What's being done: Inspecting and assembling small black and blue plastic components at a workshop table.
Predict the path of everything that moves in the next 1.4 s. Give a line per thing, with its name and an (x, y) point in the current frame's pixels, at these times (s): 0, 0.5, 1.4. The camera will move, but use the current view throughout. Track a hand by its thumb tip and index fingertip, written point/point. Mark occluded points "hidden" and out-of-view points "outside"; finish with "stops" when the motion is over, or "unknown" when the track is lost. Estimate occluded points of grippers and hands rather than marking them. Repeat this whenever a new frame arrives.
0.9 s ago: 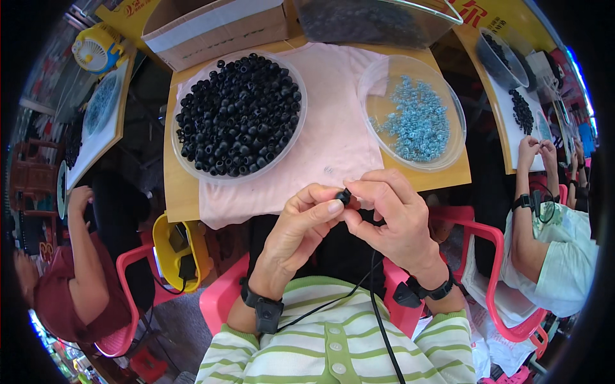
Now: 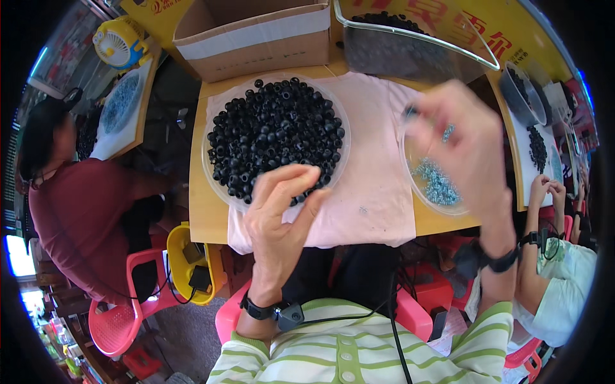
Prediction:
left hand: (325, 195)/(316, 175) (302, 173)/(298, 157) (339, 231)/(351, 217)
right hand: (414, 129)/(421, 109) (448, 87)/(452, 73) (382, 236)/(381, 228)

